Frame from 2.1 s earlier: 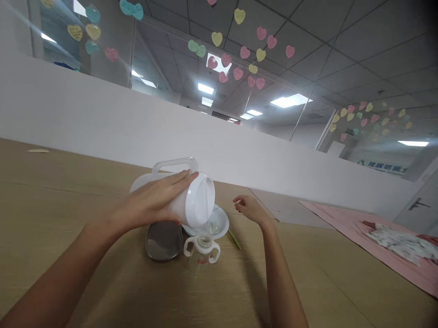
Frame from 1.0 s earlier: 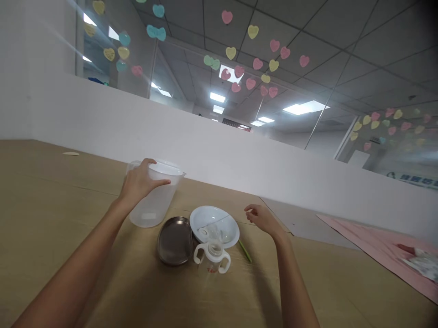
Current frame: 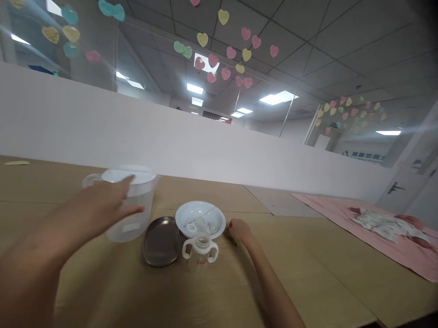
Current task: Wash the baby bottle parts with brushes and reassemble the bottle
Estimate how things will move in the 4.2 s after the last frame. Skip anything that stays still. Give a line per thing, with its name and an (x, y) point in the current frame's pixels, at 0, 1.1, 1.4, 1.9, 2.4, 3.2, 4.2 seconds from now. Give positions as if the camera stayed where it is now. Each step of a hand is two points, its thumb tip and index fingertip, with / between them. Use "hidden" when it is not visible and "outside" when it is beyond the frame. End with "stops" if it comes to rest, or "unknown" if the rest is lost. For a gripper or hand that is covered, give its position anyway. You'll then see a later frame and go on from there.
yellow sponge brush with green handle: (231, 237) (233, 205) (216, 204) (221, 202) (219, 204) (208, 213) (221, 210)
weighted bottle straw: hidden (205, 204) (206, 201) (207, 201) (204, 198) (190, 190) hidden
left hand: (147, 202)/(140, 182) (201, 204)/(200, 206) (204, 197)/(203, 202) (204, 195)/(204, 202) (205, 192)/(204, 194) (189, 180)/(190, 183) unknown
right hand: (231, 229)/(231, 232) (239, 223)/(235, 221) (226, 220)/(222, 217) (229, 219)/(224, 219) (228, 222)/(223, 218) (223, 227)/(219, 223) (236, 220)/(232, 216)

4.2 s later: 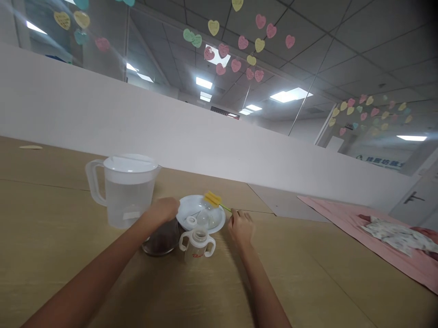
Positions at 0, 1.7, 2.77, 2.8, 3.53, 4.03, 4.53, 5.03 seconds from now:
yellow sponge brush with green handle: (220, 205) (218, 214) (220, 209) (220, 209) (218, 206) (216, 208) (218, 212) (217, 222)
clear dome bottle cap: (213, 220) hidden (206, 200) (206, 200) (184, 193) (169, 215) stops
right hand: (234, 217)/(231, 212) (232, 218)/(229, 219) (233, 216)/(229, 216) (233, 216)/(230, 216) (233, 214)/(229, 214) (232, 216)/(228, 215) (233, 217)/(230, 218) (235, 219)/(233, 224)

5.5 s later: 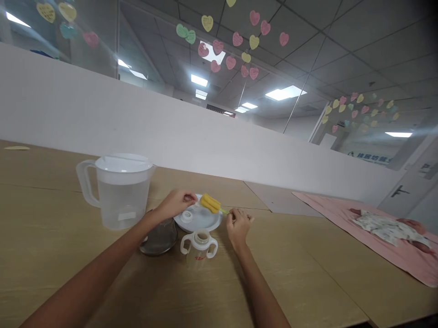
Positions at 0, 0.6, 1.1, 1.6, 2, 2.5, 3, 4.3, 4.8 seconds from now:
yellow sponge brush with green handle: (218, 209) (224, 198) (220, 200) (210, 203) (209, 205) (208, 214) (202, 218) (210, 217) (211, 216)
clear silicone nipple: (197, 199) (200, 193) (201, 191) (192, 199) (191, 206) (160, 231) (160, 236) (160, 236) hidden
white screw collar ring: (187, 216) (187, 216) (187, 216) (187, 216) (187, 216) (187, 216) (178, 219) (168, 213) (158, 238)
left hand: (196, 202)/(197, 203) (195, 197)/(197, 199) (194, 197)/(198, 199) (200, 209)/(196, 197) (195, 215)/(191, 208) (159, 229)/(163, 224) (179, 226)/(171, 218) (167, 219)/(174, 212) (160, 244)/(166, 234)
right hand: (234, 214)/(230, 218) (231, 212)/(227, 212) (227, 210)/(224, 212) (221, 214)/(216, 215) (221, 214)/(218, 216) (223, 220)/(219, 219) (219, 221)/(213, 220) (228, 217)/(225, 222) (229, 217)/(225, 222)

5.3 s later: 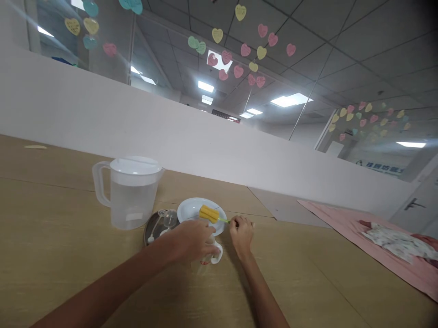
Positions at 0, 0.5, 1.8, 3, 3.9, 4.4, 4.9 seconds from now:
yellow sponge brush with green handle: (218, 218) (220, 216) (213, 215) (231, 224) (229, 223) (232, 231) (232, 231)
baby bottle with white handles: (207, 256) (211, 249) (191, 201) (208, 208) (214, 251) (209, 254) (209, 254)
weighted bottle straw: (155, 227) (155, 227) (155, 227) (155, 227) (155, 227) (155, 227) (151, 236)
thin wire straw brush: (207, 212) (207, 212) (207, 212) (207, 212) (207, 212) (207, 212) (196, 217)
left hand: (216, 249)/(211, 243) (217, 267)/(215, 245) (195, 208)/(206, 204) (219, 216)/(215, 199) (219, 265)/(228, 230) (179, 211)/(174, 217) (171, 218)/(167, 223)
right hand: (236, 222)/(231, 225) (238, 221)/(232, 223) (225, 227)/(221, 220) (236, 230)/(235, 231) (230, 233)/(231, 234) (233, 214)/(231, 212) (205, 217)/(202, 219)

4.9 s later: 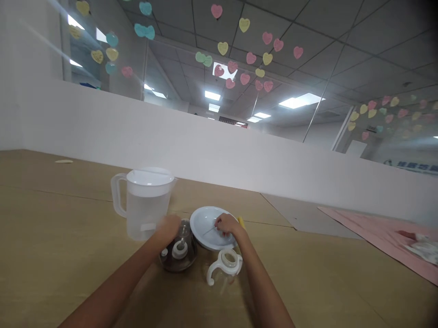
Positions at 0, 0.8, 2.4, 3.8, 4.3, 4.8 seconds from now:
weighted bottle straw: (166, 248) (215, 208) (212, 203) hidden hidden (217, 200)
thin wire straw brush: (211, 230) (255, 205) hidden hidden hidden (342, 159)
left hand: (184, 228)/(180, 233) (220, 210)/(220, 214) (216, 203)/(216, 208) unknown
right hand: (219, 227)/(215, 228) (240, 199)/(231, 200) (325, 303)/(282, 307) unknown

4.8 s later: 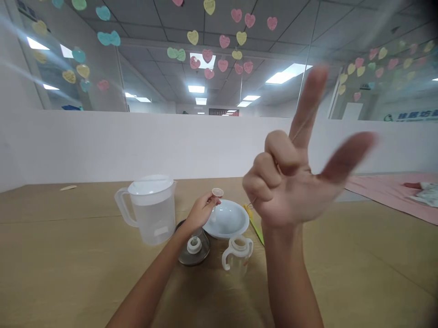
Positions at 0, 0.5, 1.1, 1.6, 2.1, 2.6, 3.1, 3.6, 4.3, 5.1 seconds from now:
thin wire straw brush: (291, 143) (267, 179) (247, 173) (242, 174) (244, 174) (246, 174) (230, 184) (231, 183) (231, 180) (255, 175)
left hand: (218, 197)/(221, 199) (217, 198)/(221, 200) (221, 198)/(224, 200) (221, 200)/(225, 200) (222, 197)/(227, 197) (223, 199)/(227, 197) (225, 200)/(227, 204) (226, 195)/(231, 193) (224, 194)/(227, 198) (223, 197)/(224, 207)
right hand: (297, 142)/(272, 95) (254, 165)/(233, 162) (231, 171)/(223, 190) (229, 173)/(227, 192) (230, 173)/(229, 193) (233, 173)/(231, 192) (235, 172)/(232, 183) (224, 180)/(225, 191) (240, 170)/(238, 175) (262, 166)/(260, 171)

